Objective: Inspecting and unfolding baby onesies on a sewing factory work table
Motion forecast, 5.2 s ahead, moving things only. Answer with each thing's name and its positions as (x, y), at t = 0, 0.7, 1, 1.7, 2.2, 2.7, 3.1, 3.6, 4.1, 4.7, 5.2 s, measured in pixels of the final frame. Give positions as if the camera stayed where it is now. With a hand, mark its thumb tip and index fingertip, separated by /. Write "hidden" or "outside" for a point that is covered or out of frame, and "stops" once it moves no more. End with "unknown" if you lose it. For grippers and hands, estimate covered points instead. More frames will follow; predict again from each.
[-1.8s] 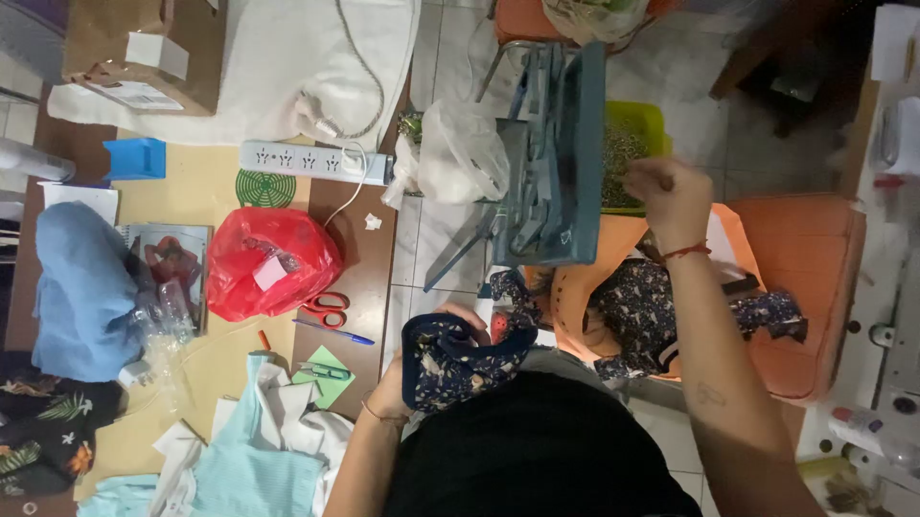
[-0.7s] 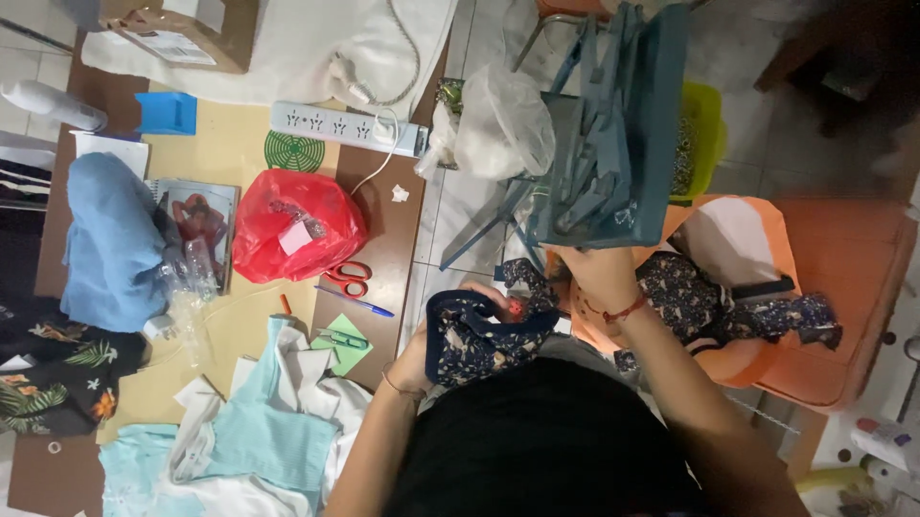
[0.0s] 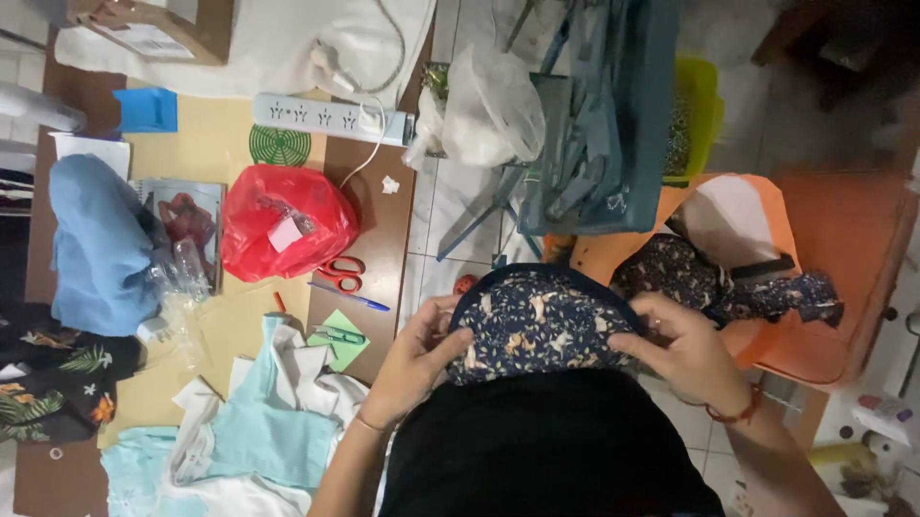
navy patterned baby onesie with white lining: (540, 325) (539, 316) (536, 346) (543, 320) (518, 313) (503, 312) (495, 306) (482, 310) (520, 319) (547, 349) (557, 329)
left hand: (476, 333)/(474, 299) (452, 315)/(436, 308) (447, 359)/(422, 363) (506, 355)/(488, 346) (523, 361)/(512, 338) (514, 359)/(502, 338) (515, 365)/(479, 349) (479, 347)/(480, 336) (468, 337)/(464, 326) (486, 356)/(487, 349) (499, 361)/(499, 351)
right hand: (607, 337)/(617, 318) (619, 356)/(656, 366) (622, 369)/(656, 385) (582, 310)/(567, 307) (524, 357)/(527, 350) (513, 339)/(516, 334) (505, 349)/(499, 348) (525, 290)/(520, 290) (577, 296)/(581, 271) (618, 393)/(604, 355) (626, 313)/(632, 303)

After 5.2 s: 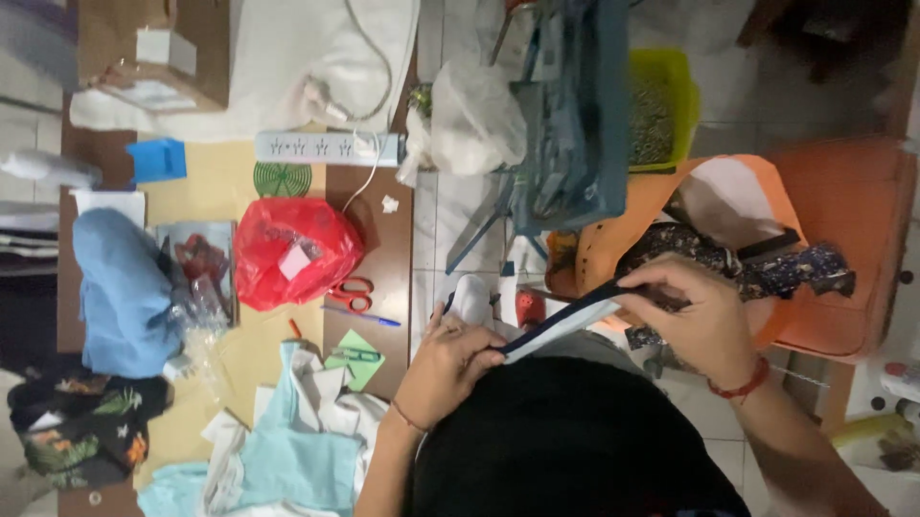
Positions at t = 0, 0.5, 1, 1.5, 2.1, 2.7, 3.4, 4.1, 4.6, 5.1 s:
navy patterned baby onesie with white lining: (553, 320) (559, 315) (558, 318) (618, 258) (614, 312) (568, 282) (473, 307) (553, 271) (533, 257) (510, 239)
left hand: (502, 357)/(502, 349) (504, 352)/(504, 340) (568, 356)/(559, 314) (628, 305)/(627, 291) (623, 305)/(627, 298) (598, 329)/(588, 308) (553, 334)/(541, 322) (574, 303)/(572, 297) (514, 231)/(511, 238) (513, 225)/(509, 228)
right hand: (618, 297)/(622, 286) (628, 275)/(643, 226) (595, 311)/(593, 298) (634, 307)/(635, 293) (622, 304)/(610, 294) (607, 318)/(586, 309) (566, 321)/(545, 320) (594, 285)/(583, 293) (566, 227)/(554, 213) (523, 221)/(513, 218)

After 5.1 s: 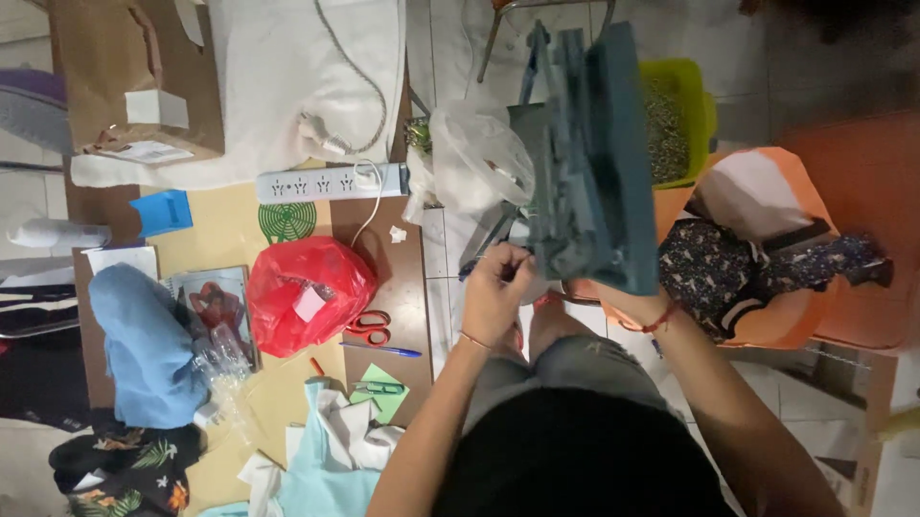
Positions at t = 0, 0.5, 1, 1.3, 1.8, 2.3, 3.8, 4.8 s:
navy patterned baby onesie with white lining: (529, 276) (473, 230) (540, 268) (495, 232) (562, 315) (553, 302) (549, 308) (523, 327)
left hand: (532, 263)/(527, 265) (522, 260)/(522, 261) (526, 258)/(529, 260) (526, 273)/(529, 270) (581, 306)/(576, 293) (595, 317)/(590, 307) (584, 310)/(579, 298) (586, 330)/(588, 328)
right hand: (541, 256)/(529, 250) (593, 308)/(569, 336) (625, 224)/(664, 232) (597, 272)/(587, 259) (586, 293)/(582, 292) (608, 111)/(612, 97) (576, 261)/(592, 257) (668, 140)/(685, 161)

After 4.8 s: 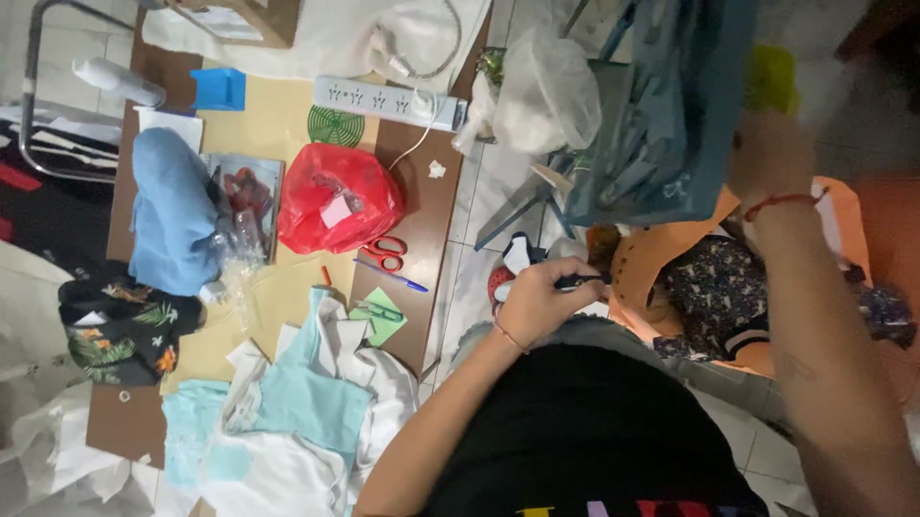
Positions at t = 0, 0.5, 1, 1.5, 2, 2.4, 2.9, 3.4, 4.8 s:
navy patterned baby onesie with white lining: (539, 270) (581, 272) (586, 268) (575, 265) (561, 262) (558, 262) (565, 259) (544, 221) (544, 240)
left hand: (600, 286)/(601, 287) (607, 285)/(605, 274) (604, 284)/(604, 273) (601, 279)/(600, 269) (587, 270)/(585, 261) (584, 268)/(584, 258) (579, 242)/(577, 241) (567, 219)/(563, 224) (530, 270)/(522, 250)
right hand: (730, 136)/(740, 161) (728, 141)/(723, 138) (756, 119)/(753, 116) (753, 128)/(748, 124) (588, 220)/(611, 214) (595, 211)/(613, 200) (605, 242)/(603, 232) (594, 203)/(608, 181) (587, 256)/(582, 253)

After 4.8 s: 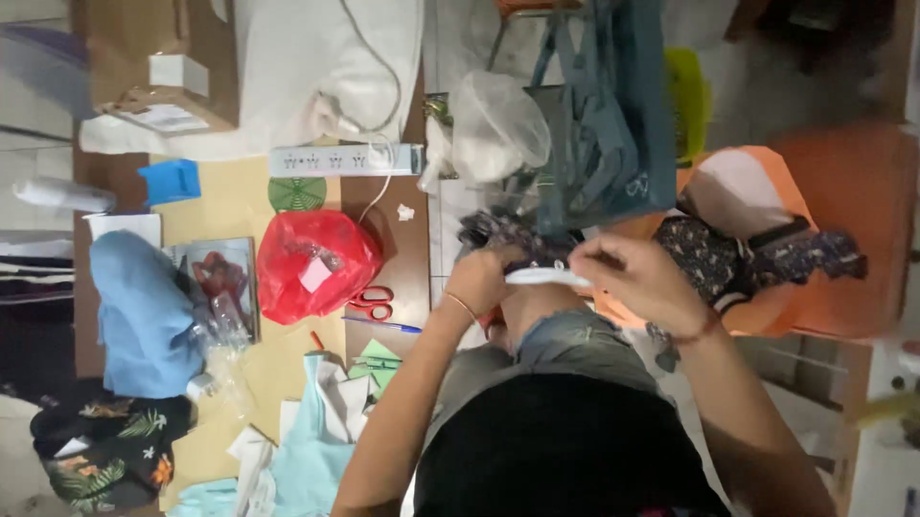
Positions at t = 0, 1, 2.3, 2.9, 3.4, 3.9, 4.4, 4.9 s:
navy patterned baby onesie with white lining: (529, 256) (686, 264) (541, 309) (550, 299) (558, 292) (546, 297) (539, 288) (541, 286)
left hand: (521, 286)/(510, 270) (550, 333)/(532, 328) (563, 305)/(542, 302) (568, 314)/(549, 287) (557, 300)/(542, 290) (557, 292)/(540, 291) (553, 264)/(530, 262) (553, 262)/(530, 262)
right hand: (574, 263)/(568, 260) (851, 205)/(845, 203) (597, 232)/(605, 215) (579, 234)/(578, 214) (653, 144)/(662, 139) (670, 137)/(684, 159) (575, 230)/(589, 239) (579, 220)/(582, 222)

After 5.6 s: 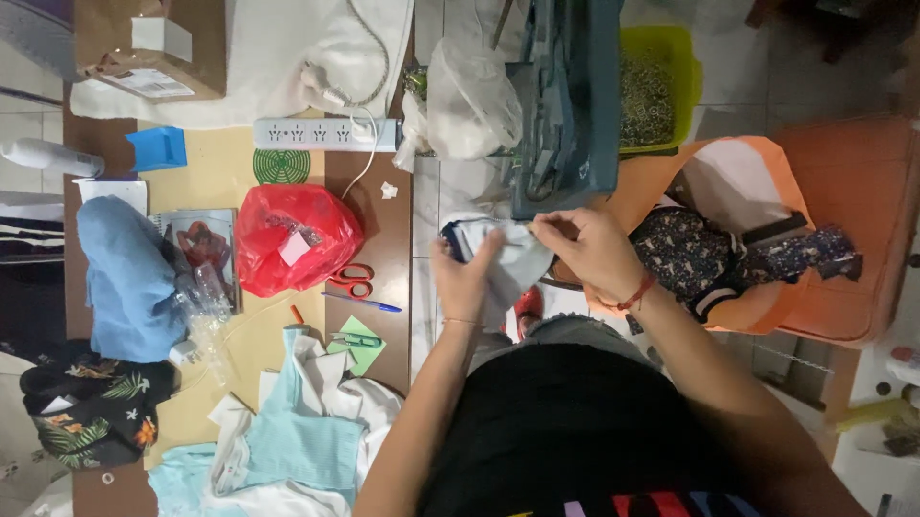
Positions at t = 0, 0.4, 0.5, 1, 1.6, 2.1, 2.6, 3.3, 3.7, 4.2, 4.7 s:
navy patterned baby onesie with white lining: (503, 261) (535, 264) (541, 263) (526, 256) (524, 245) (521, 239) (517, 236) (520, 237) (445, 310) (582, 331) (580, 312)
left hand: (503, 234)/(470, 242) (521, 246)/(522, 241) (527, 242)/(528, 237) (518, 218)/(519, 219) (516, 217)/(515, 218) (511, 220)/(514, 219) (514, 216)/(515, 217) (510, 230)/(514, 224) (331, 238)/(340, 249) (576, 391)/(562, 289) (525, 309)/(552, 302)
right hand: (529, 224)/(536, 224) (536, 235)/(535, 230) (545, 227)/(540, 218) (526, 192)/(529, 183) (524, 175)/(537, 179) (537, 153)/(546, 157) (544, 145)/(549, 149) (573, 217)/(571, 214) (519, 285)/(508, 271) (552, 257)/(535, 243) (592, 249)/(595, 266)

